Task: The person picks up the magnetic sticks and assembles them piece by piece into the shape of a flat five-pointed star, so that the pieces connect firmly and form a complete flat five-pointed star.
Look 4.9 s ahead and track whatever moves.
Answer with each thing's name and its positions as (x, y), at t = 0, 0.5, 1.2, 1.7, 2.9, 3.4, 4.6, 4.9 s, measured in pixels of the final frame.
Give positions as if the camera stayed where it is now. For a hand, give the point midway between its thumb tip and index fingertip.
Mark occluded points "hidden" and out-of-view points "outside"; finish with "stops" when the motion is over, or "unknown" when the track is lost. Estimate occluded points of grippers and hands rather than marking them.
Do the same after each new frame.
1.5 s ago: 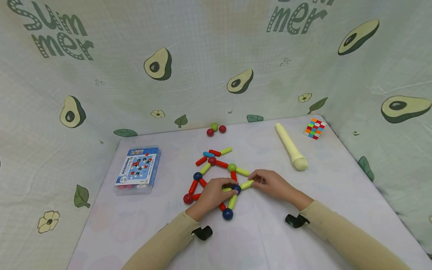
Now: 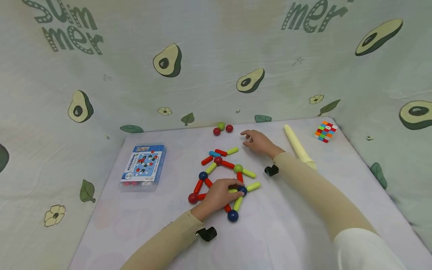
red magnetic ball: (229, 128) (229, 128) (233, 132) (246, 143) (261, 179) stops
right hand: (244, 140) (234, 130) (234, 132) (247, 144) (263, 181) (262, 179) (259, 182) (258, 182)

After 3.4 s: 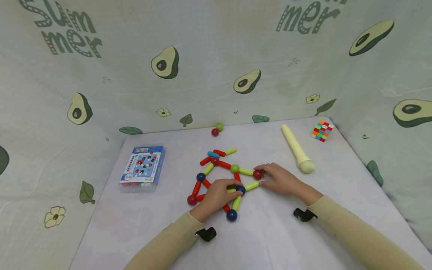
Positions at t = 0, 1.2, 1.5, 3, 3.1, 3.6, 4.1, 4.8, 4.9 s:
magnetic stick-and-ball star assembly: (218, 187) (220, 187) (220, 187) (223, 187) (223, 187) (225, 185) (227, 185) (223, 179) (223, 179)
lime green magnetic stick: (252, 186) (250, 184) (250, 184) (252, 188) (252, 188) (251, 198) (237, 212) (231, 202) (230, 202)
red magnetic ball: (258, 174) (258, 175) (259, 176) (262, 183) (262, 184) (263, 195) (250, 218) (242, 208) (242, 209)
left hand: (244, 192) (244, 193) (245, 193) (245, 197) (245, 197) (242, 204) (229, 209) (224, 199) (224, 199)
right hand: (260, 178) (257, 181) (257, 181) (255, 177) (251, 175) (245, 180) (248, 194) (243, 187) (243, 187)

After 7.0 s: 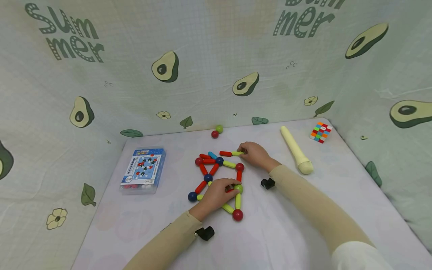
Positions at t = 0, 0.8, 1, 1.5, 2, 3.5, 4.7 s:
lime green magnetic stick: (238, 154) (249, 155) (253, 159) (257, 176) (251, 186) stops
red magnetic stick: (225, 154) (234, 156) (234, 156) (234, 156) (234, 156) (234, 156) (245, 157)
right hand: (241, 156) (249, 157) (253, 162) (257, 179) (254, 188) (244, 158) (245, 158)

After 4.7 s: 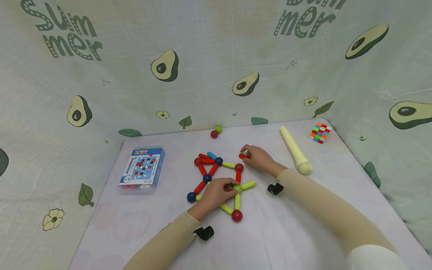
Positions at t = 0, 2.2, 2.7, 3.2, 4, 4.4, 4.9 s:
red magnetic stick: (244, 157) (249, 172) stops
right hand: (244, 158) (253, 175) (250, 164) (236, 146) (219, 134) (215, 133) (214, 135)

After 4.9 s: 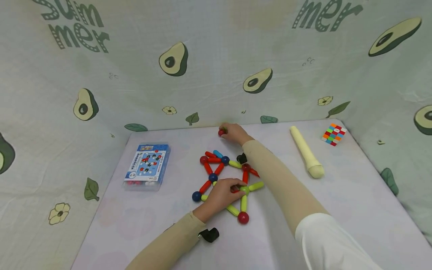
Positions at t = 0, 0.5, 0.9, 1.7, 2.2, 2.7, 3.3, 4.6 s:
red magnetic ball: (221, 133) (227, 138) (237, 144) (256, 158) (268, 169) (271, 180) stops
right hand: (222, 133) (226, 138) (237, 144) (258, 159) (270, 171) (273, 182) (266, 179) (269, 182)

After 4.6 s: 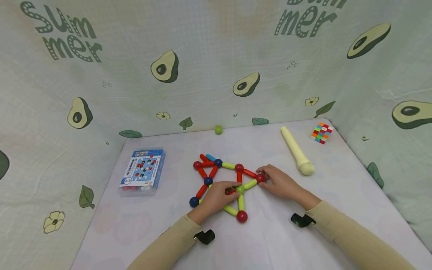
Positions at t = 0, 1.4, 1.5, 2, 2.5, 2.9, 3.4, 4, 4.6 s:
magnetic stick-and-ball star assembly: (224, 185) (225, 182) (227, 183) (239, 181) (245, 177) (247, 177) (248, 176) (248, 176) (250, 179)
lime green magnetic stick: (231, 211) (233, 211) (237, 210) (263, 200) (272, 182) (274, 176) (276, 169) stops
red magnetic ball: (242, 217) (244, 216) (250, 216) (275, 200) (276, 186) (277, 175) (278, 163) stops
lime green magnetic stick: (250, 184) (250, 184) (250, 184) (261, 167) (252, 156) (249, 155) stops
red magnetic stick: (250, 174) (250, 173) (251, 172) (252, 162) (242, 154) (238, 155) (239, 155) (238, 155) (237, 158)
red magnetic ball: (261, 178) (261, 177) (262, 176) (263, 160) (249, 149) (243, 148) (243, 147) (243, 148) (241, 150)
light blue magnetic stick: (211, 157) (210, 159) (210, 160) (210, 171) (215, 185) (222, 191) (221, 191) (220, 191) (210, 186)
left hand: (242, 193) (197, 168) (197, 170) (204, 186) (221, 204) (224, 205) (220, 198) (220, 197) (210, 192)
right hand: (260, 181) (242, 193) (244, 192) (257, 181) (259, 166) (258, 163) (245, 173) (228, 185) (232, 191)

